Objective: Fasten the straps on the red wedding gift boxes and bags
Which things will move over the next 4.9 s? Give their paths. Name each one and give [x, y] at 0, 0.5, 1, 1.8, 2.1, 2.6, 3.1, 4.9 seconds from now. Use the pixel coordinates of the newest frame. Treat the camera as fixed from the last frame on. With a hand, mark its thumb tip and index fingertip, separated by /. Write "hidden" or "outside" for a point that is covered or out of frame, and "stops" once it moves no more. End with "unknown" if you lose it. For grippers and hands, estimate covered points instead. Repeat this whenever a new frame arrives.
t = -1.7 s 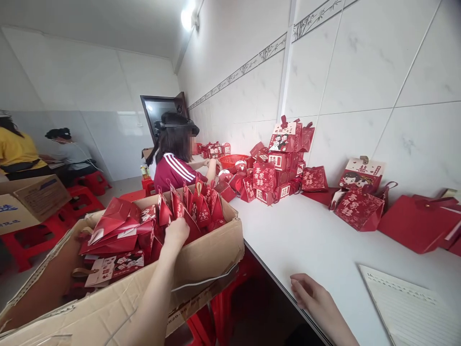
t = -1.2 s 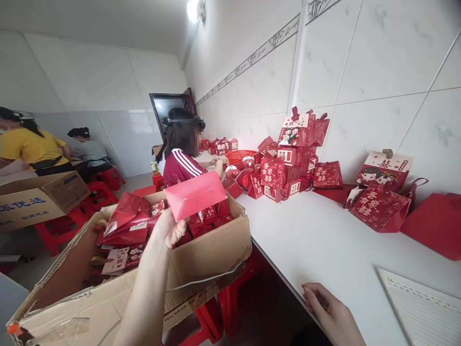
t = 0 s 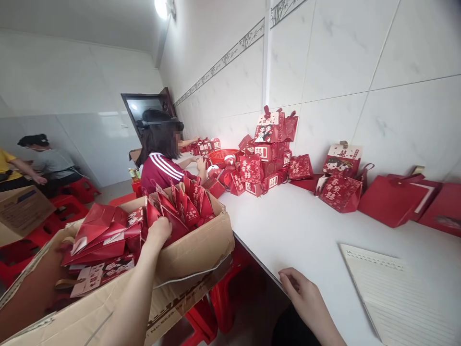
red gift box with gold lettering: [167, 219] [179, 214] [190, 210] stops
black and clear pen: hidden outside outside outside outside outside outside [443, 314]
lined notepad: [400, 303] [400, 303] [400, 303] [391, 331] [379, 328] [382, 334] [387, 336] [377, 296]
right hand: [280, 271]/[278, 280] outside outside outside [435, 265]/[445, 284] [417, 276]/[436, 296] [417, 276]/[439, 298] outside/[456, 295]

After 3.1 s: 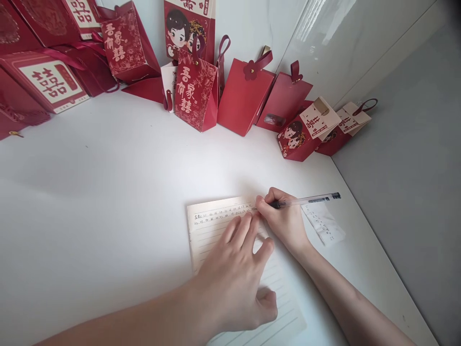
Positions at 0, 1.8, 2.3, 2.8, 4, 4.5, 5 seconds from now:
red floral gift box with ribbon strap: [196, 94] [196, 94] [196, 94] [196, 94] [186, 103] [175, 111] outside
black and clear pen: [297, 201] [278, 239] stops
lined notepad: [241, 272] [238, 233] stops
right hand: [259, 197]/[272, 212] [280, 189]/[272, 190] [279, 188]/[275, 194] [278, 188]/[274, 194] [198, 88]/[201, 81] [183, 79]/[185, 83] unknown

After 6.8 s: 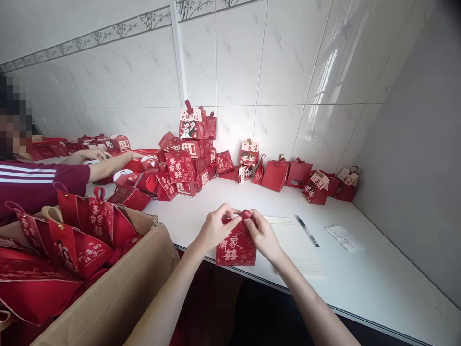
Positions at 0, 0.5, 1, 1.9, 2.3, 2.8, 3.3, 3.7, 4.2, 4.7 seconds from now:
red floral gift box with ribbon strap: [236, 243] [228, 242] [215, 239] [217, 239] [217, 239] [218, 237] stops
left hand: [239, 218]/[231, 221] [227, 212]/[221, 214] [210, 211]/[211, 209] [205, 221]/[215, 204] [210, 211]/[215, 206] [212, 209]/[217, 211] [211, 219]/[221, 203] [214, 218]/[222, 203] [216, 215]/[221, 203] [214, 216]/[209, 193]
right hand: [244, 216]/[244, 223] [232, 219]/[233, 220] [219, 216]/[221, 218] [222, 218]/[221, 219] [222, 220]/[217, 220] [224, 219]/[219, 223] [224, 219]/[221, 222] [219, 215]/[218, 218] [219, 210]/[218, 219] [217, 209]/[217, 214]

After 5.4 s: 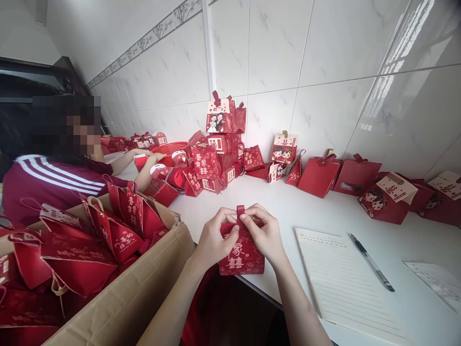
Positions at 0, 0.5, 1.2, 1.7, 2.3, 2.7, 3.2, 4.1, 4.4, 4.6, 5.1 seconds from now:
left hand: [235, 226]/[237, 218] [234, 225]/[238, 225] [241, 224]/[240, 229] [242, 224]/[239, 231] [242, 226]/[237, 233] [247, 227]/[244, 235] [247, 230]/[249, 235] [245, 224]/[243, 236] [245, 222]/[237, 238] [244, 222]/[241, 225] [245, 223]/[250, 223]
right hand: [242, 214]/[240, 220] [242, 214]/[240, 220] [242, 215]/[240, 223] [243, 215]/[240, 223] [237, 218]/[237, 222] [244, 214]/[242, 218] [243, 214]/[243, 216] [245, 211]/[243, 214] [254, 230]/[247, 227] [258, 234]/[252, 236] [256, 231]/[250, 233]

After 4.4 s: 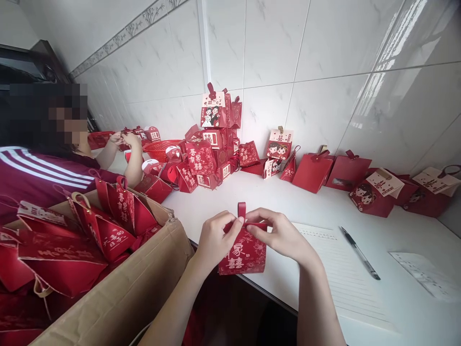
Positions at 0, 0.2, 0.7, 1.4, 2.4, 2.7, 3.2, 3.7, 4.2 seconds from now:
left hand: [240, 218]/[232, 233] [239, 217]/[237, 220] [240, 219]/[245, 218] [234, 224]/[248, 219] [235, 225]/[247, 219] [236, 226]/[247, 220] [236, 227]/[247, 219] [235, 226]/[246, 216] [235, 227]/[246, 215]
right hand: [249, 225]/[242, 223] [253, 229]/[247, 231] [251, 226]/[245, 228] [250, 224]/[244, 229] [251, 224]/[246, 233] [251, 224]/[248, 233] [251, 226]/[249, 232] [251, 227]/[253, 231] [249, 227]/[243, 230]

